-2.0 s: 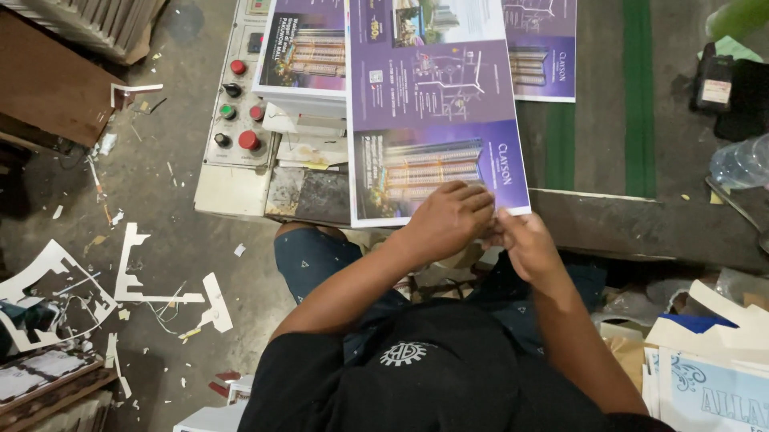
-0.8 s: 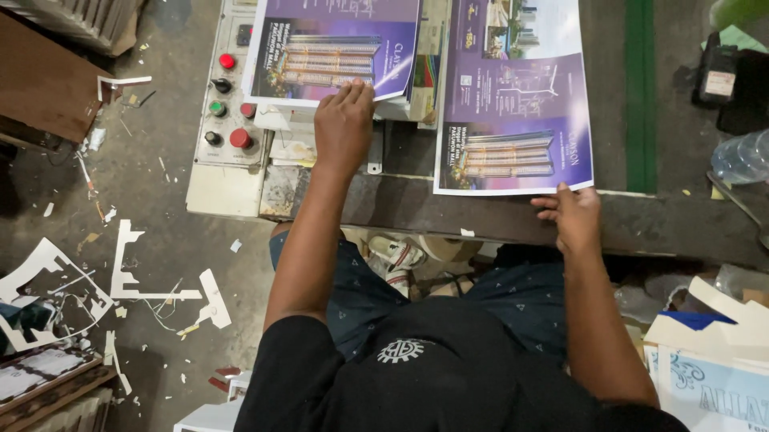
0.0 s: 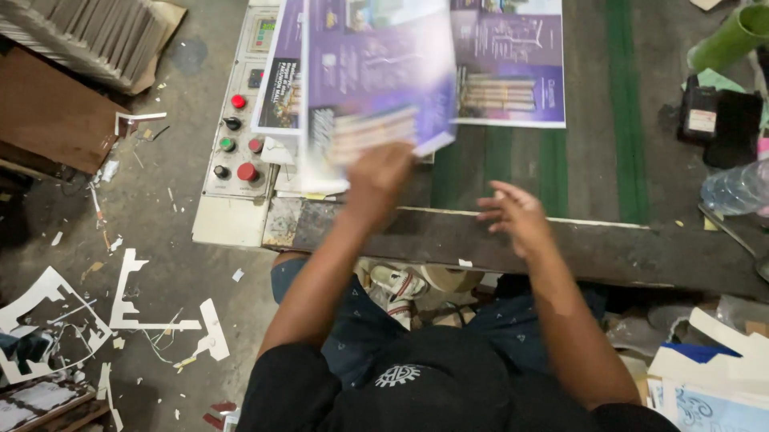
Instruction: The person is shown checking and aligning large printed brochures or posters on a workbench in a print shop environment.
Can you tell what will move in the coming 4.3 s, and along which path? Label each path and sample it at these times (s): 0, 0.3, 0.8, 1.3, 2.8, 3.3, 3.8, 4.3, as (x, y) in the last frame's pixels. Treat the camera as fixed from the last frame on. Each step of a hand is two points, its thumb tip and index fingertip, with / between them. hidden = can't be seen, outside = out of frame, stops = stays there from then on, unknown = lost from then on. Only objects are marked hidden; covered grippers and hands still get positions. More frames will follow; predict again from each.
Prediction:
purple printed brochure sheet: (379, 60) (446, 109) (534, 150) (511, 91) (503, 35) hidden hidden hidden
purple printed brochure sheet: (286, 36) (286, 36) (286, 36) (349, 47) (487, 118) (536, 77) stops
purple printed brochure sheet: hidden hidden hidden hidden (352, 49) (350, 49) (446, 111) (540, 157)
purple printed brochure sheet: hidden hidden hidden hidden hidden (394, 124) (394, 124) (370, 55)
left hand: (405, 158)/(409, 152) (486, 238)/(486, 214) (398, 144)/(375, 106) (385, 136)/(377, 126) (379, 145)/(374, 125) (372, 135)/(369, 131) (475, 226)/(473, 200) (386, 158)/(385, 138)
right hand: (500, 194)/(494, 182) (510, 211)/(501, 202) (590, 237)/(584, 232) (542, 163)/(535, 164) (552, 222)/(548, 219) (546, 212)/(548, 202) (510, 223)/(498, 219) (587, 262)/(581, 259)

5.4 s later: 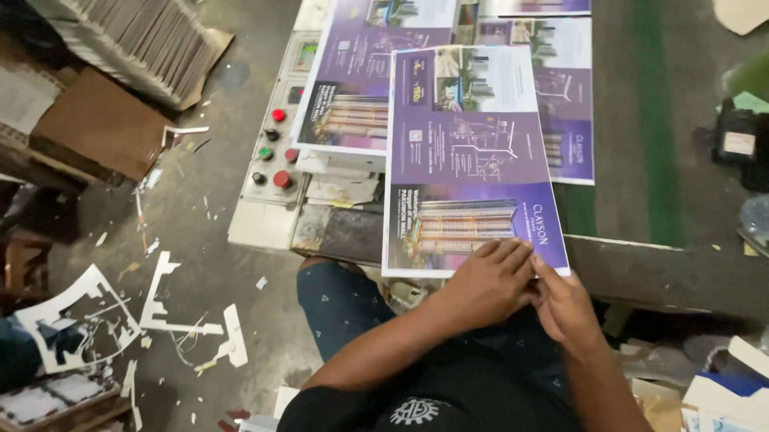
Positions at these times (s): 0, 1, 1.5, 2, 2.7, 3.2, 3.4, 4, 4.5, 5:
purple printed brochure sheet: (469, 150) (541, 146) (561, 112) (561, 112) hidden hidden hidden hidden hidden hidden
purple printed brochure sheet: (367, 58) (391, 82) (385, 75) (486, 138) (554, 209) (532, 166) (528, 148) (528, 148) (528, 148) hidden
purple printed brochure sheet: hidden hidden (427, 150) (427, 150) (385, 105) (379, 108) (373, 108) (501, 167) (552, 206) (538, 159)
purple printed brochure sheet: hidden hidden hidden hidden hidden hidden (416, 175) (416, 175) (414, 113) (403, 105)
left hand: (521, 281)/(525, 252) (404, 157)/(401, 150) (399, 148)/(402, 138) (494, 244)/(495, 222) (410, 157)/(408, 156) (398, 177)/(402, 167) (391, 169)/(393, 162) (514, 291)/(516, 258) (434, 230)/(426, 175) (405, 202)/(395, 153)
right hand: (541, 261)/(525, 255) (585, 264)/(579, 261) (595, 239)/(595, 233) (547, 250)/(536, 241) (597, 304)/(588, 297) (575, 223)/(568, 219) (579, 231)/(574, 225) (564, 277)/(557, 266) (623, 304)/(619, 297) (590, 237)/(584, 232)

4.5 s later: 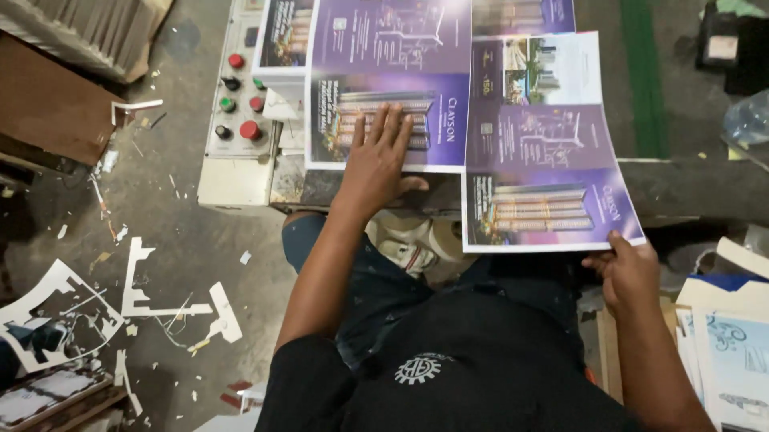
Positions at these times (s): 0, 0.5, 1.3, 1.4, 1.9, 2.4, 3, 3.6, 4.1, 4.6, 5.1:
purple printed brochure sheet: (538, 138) (521, 91) (553, 6) (553, 6) (553, 6) hidden hidden hidden hidden hidden hidden
purple printed brochure sheet: (390, 38) (378, 23) (534, 97) (567, 104) (571, 118) (530, 90) (578, 16) (578, 16) hidden hidden hidden
purple printed brochure sheet: (286, 18) (286, 18) (286, 18) (286, 18) (286, 18) (357, 14) (412, 36) (524, 102) (535, 113) (521, 63) (505, 20)
purple printed brochure sheet: hidden hidden hidden hidden hidden hidden outside outside (360, 20) (375, 32) (372, 43)
left hand: (422, 174)/(409, 117) (389, 148)/(374, 94) (510, 215)/(500, 181) (489, 186)/(478, 153) (389, 87)/(378, 66) (377, 87)/(378, 86) (452, 160)/(454, 146) (399, 91)/(375, 57) (380, 87)/(379, 90) (396, 130)/(394, 123) (398, 141)/(395, 131)
right hand: (612, 231)/(608, 225) (576, 170)/(570, 166) (531, 198)/(522, 191) (558, 196)/(551, 192) (599, 235)/(594, 229) (554, 189)/(551, 184) (525, 189)/(517, 178) (597, 208)/(590, 203) (583, 213)/(576, 210) (580, 167)/(579, 162) (512, 117)/(525, 96)

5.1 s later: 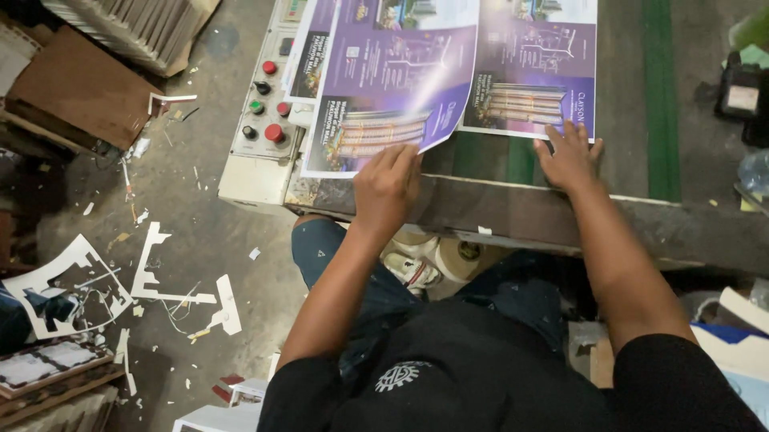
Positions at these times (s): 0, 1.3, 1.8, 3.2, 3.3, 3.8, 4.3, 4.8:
purple printed brochure sheet: (402, 62) (539, 103) (536, 60) hidden hidden hidden hidden hidden
purple printed brochure sheet: (312, 36) (395, 28) (388, 24) (547, 106) (547, 95) (555, 34) stops
purple printed brochure sheet: hidden hidden (422, 104) (398, 41) (400, 41) (392, 25) (498, 74) (566, 130)
purple printed brochure sheet: hidden hidden hidden hidden hidden (432, 122) (432, 122) (398, 40)
left hand: (418, 155)/(416, 145) (439, 129)/(415, 95) (409, 98)/(403, 102) (407, 132)/(411, 120) (413, 143)/(411, 124) (406, 106)/(406, 100) (490, 181)/(487, 159) (409, 129)/(410, 112)
right hand: (534, 143)/(550, 124) (582, 203)/(574, 201) (576, 179)/(571, 174) (590, 212)/(585, 208) (587, 193)/(581, 192) (561, 204)/(560, 191) (563, 192)/(557, 186) (620, 231)/(615, 226)

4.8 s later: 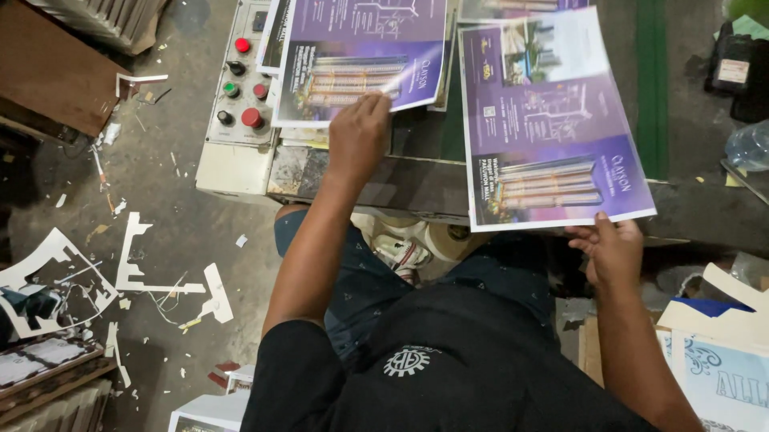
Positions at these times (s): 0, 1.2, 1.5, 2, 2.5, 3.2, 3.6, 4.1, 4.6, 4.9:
purple printed brochure sheet: (547, 114) (563, 12) (563, 12) (563, 12) hidden hidden hidden hidden hidden hidden
purple printed brochure sheet: (367, 19) (437, 59) (497, 72) (532, 117) (522, 69) (551, 14) (551, 14) hidden hidden hidden
purple printed brochure sheet: hidden (331, 24) (331, 24) (368, 23) (368, 27) (415, 60) (487, 93) (527, 129) (524, 39) outside
purple printed brochure sheet: hidden hidden hidden hidden hidden (306, 18) (306, 18) (355, 22) outside (385, 28)
left hand: (385, 115)/(385, 97) (495, 191)/(494, 160) (465, 171)/(459, 142) (385, 125)/(393, 94) (386, 149)/(394, 111) (482, 188)/(487, 158) (435, 116)/(421, 81) (394, 102)/(385, 78) (395, 105)/(390, 100) (438, 153)/(433, 140)
right hand: (598, 213)/(593, 207) (505, 181)/(494, 169) (564, 189)/(558, 184) (579, 209)/(570, 206) (561, 153)/(555, 151) (498, 182)/(482, 175) (581, 195)/(577, 188) (578, 222)/(570, 219) (559, 125)/(551, 126) (523, 174)/(518, 163)

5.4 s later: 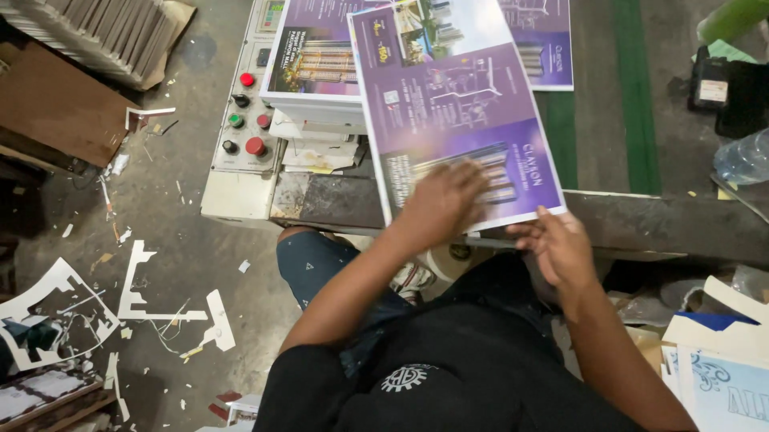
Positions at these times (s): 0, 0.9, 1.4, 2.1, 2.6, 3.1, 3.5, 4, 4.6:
purple printed brochure sheet: (448, 96) (516, 112) (513, 57) (513, 57) hidden hidden hidden hidden hidden
purple printed brochure sheet: (318, 18) (347, 45) (355, 62) (505, 121) (507, 128) (512, 74) (536, 24) (536, 24) hidden
purple printed brochure sheet: hidden hidden (281, 36) (281, 36) (356, 51) (355, 39) (393, 53) (490, 87) (520, 128)
purple printed brochure sheet: hidden hidden hidden hidden hidden hidden (291, 23) (291, 23) (347, 43)
left hand: (486, 204)/(484, 176) (393, 118)/(391, 111) (423, 148)/(426, 140) (409, 117)/(388, 84) (388, 118)/(390, 106) (384, 115)/(383, 111) (442, 157)/(439, 146) (433, 135)/(431, 123) (375, 97)/(384, 93)
right hand: (540, 209)/(528, 210) (572, 191)/(567, 187) (537, 197)/(536, 185) (593, 222)/(590, 212) (581, 211)/(577, 204) (570, 146)/(565, 142) (503, 197)/(497, 185) (569, 207)/(559, 202) (573, 232)/(568, 228)

